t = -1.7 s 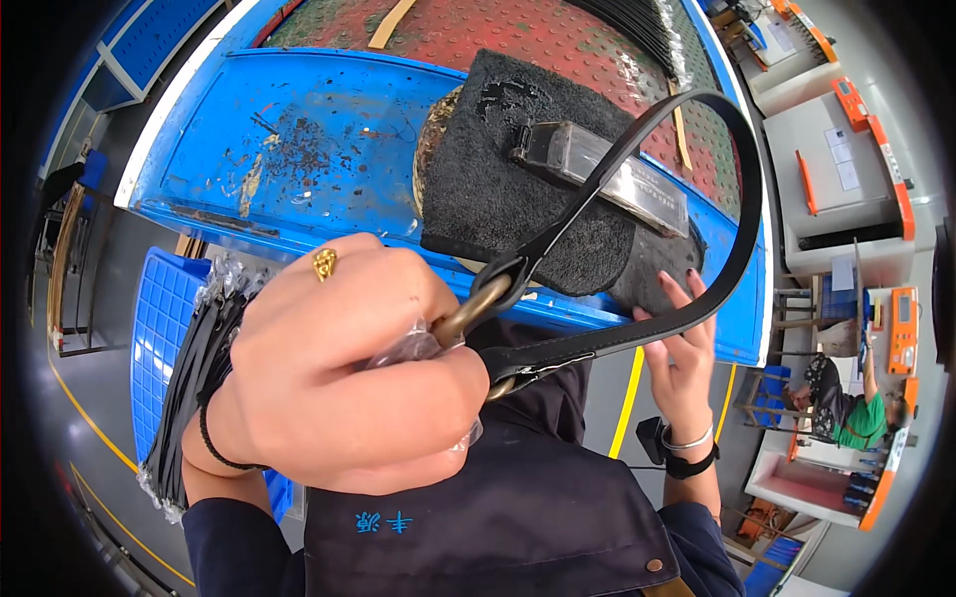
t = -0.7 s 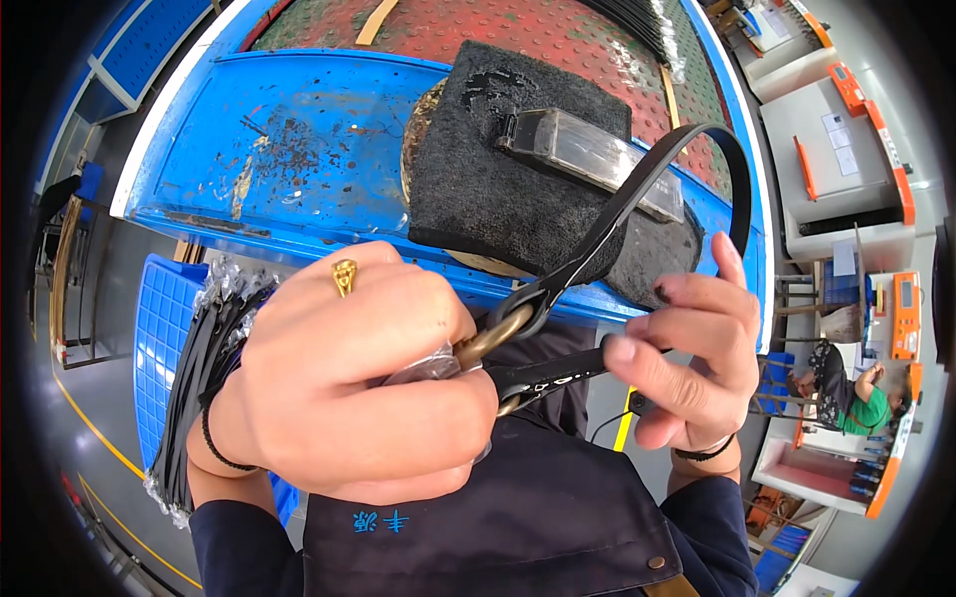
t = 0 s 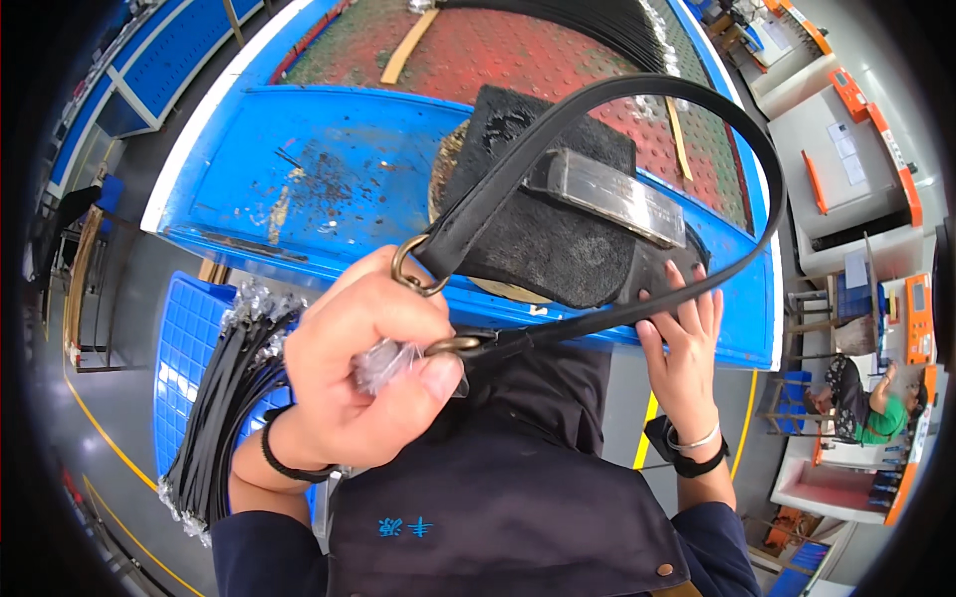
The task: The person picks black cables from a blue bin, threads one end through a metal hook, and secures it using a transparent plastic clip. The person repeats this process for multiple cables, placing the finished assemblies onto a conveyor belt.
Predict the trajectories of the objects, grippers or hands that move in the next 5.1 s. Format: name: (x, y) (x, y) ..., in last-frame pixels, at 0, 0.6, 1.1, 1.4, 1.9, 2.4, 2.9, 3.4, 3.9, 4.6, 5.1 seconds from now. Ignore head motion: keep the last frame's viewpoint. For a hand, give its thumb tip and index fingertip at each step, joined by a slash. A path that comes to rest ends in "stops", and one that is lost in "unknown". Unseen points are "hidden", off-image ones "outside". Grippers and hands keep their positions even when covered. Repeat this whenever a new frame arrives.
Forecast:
black strap with metal hooks: (724, 107) outside hidden outside (576, 51) (562, 22) (558, 22) (562, 23) (568, 19) (552, 22) (552, 22)
left hand: (449, 363)/(433, 342) (500, 430)/(478, 429) (474, 483)/(488, 441) (358, 213)/(382, 198) (401, 19)/(409, 5) (412, 12)/(410, 12) (410, 17)/(407, 17) (410, 17)/(407, 17) (413, 14)/outside unknown
right hand: (642, 322)/(648, 303) (553, 457)/(552, 393) (487, 460)/(479, 436) (716, 248)/(698, 260) (702, 147)/(707, 157) (686, 107)/(690, 107) (674, 100)/(676, 104) (669, 104)/(673, 107) (683, 110)/(690, 99) (756, 252)/(759, 240) (527, 372)/(528, 360)

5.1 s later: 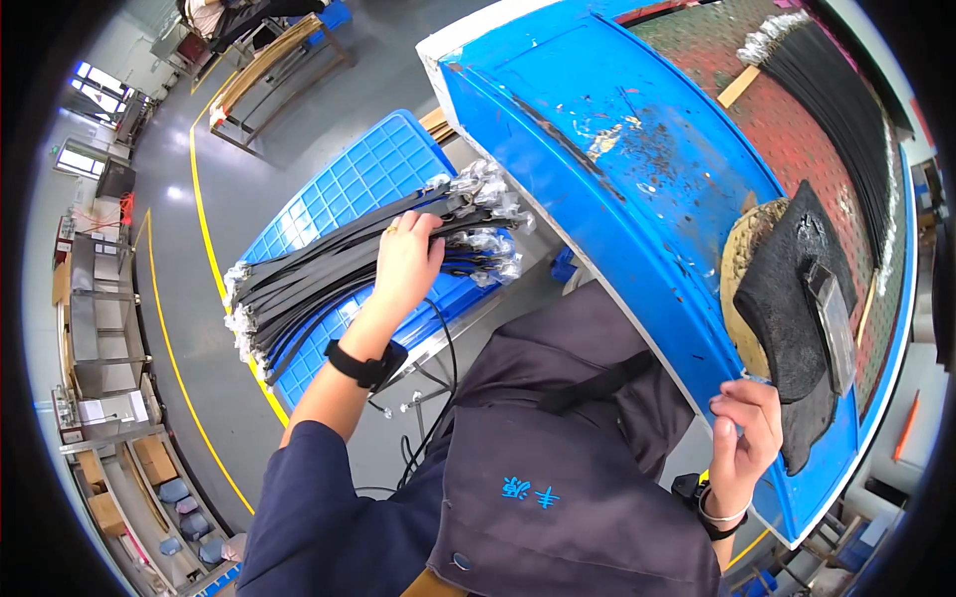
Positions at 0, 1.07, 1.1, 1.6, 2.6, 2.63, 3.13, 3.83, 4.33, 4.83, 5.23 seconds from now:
black strap with metal hooks: (351, 251) (449, 331) (451, 331) (599, 386) (745, 443) (747, 445) (784, 448) (799, 455) (765, 488) stops
clear plastic applicator box with roller: (832, 328) (832, 328) (832, 328) (832, 328) (832, 328) (832, 328) (832, 328) (858, 385) (803, 460) (804, 460) (804, 471)
left hand: (441, 242)/(440, 228) (576, 384)/(572, 371) (582, 385)/(578, 372) (523, 361)/(518, 346) (652, 426)/(644, 408) (649, 425)/(641, 407) (644, 410)/(664, 403) (684, 407)/(700, 387) (695, 422)/(717, 406) (695, 429)/(719, 410) (708, 420)/(718, 400)
right hand: (718, 415)/(721, 407) (624, 403)/(632, 356) (634, 408)/(643, 364) (883, 502)/(877, 498) (674, 445)/(684, 433) (678, 447)/(686, 437) (697, 456)/(715, 440) (876, 464)/(880, 413) (843, 517)/(861, 444) (829, 531)/(859, 449) (801, 543)/(852, 481)

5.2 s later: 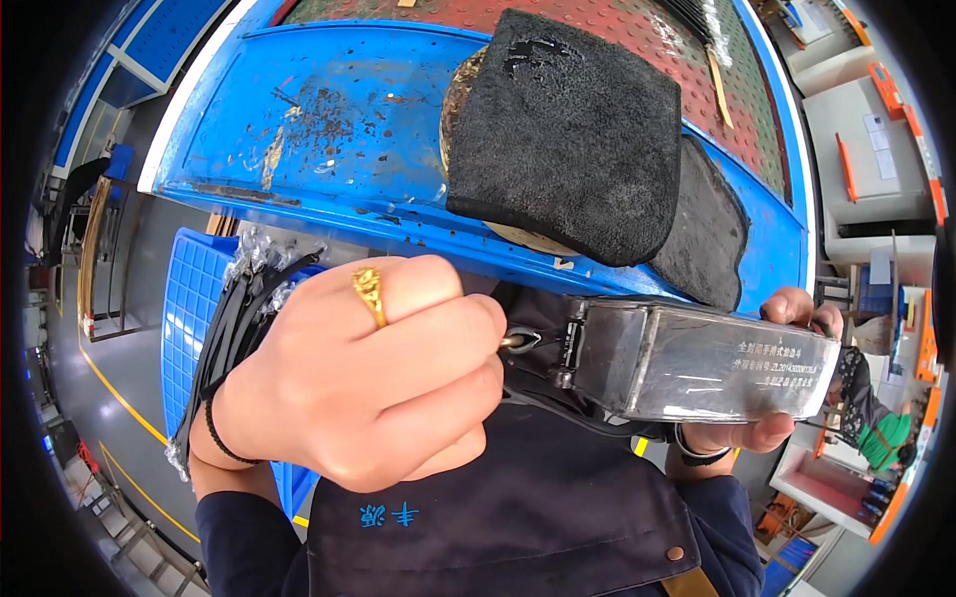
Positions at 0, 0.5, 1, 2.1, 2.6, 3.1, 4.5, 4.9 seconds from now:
black strap with metal hooks: (627, 428) (537, 372) (698, 333) (738, 310) (737, 302) (718, 317) (695, 389) (682, 451)
clear plastic applicator box with roller: (699, 363) (704, 364) (793, 233) (645, 113) stops
left hand: (465, 392)/(459, 363) (459, 400)/(460, 377) (452, 402)/(420, 370) (491, 378)/(524, 360) (513, 383)/(528, 364) (491, 377)/(502, 355) (457, 374)/(462, 356) (452, 386)/(463, 367)
right hand: (768, 439)/(812, 304) (815, 415)/(808, 261) (874, 308)/(843, 226) (718, 444)/(690, 349) (604, 486)/(587, 393) (741, 275)/(721, 262) (710, 385)/(686, 307) (618, 478)/(586, 377)

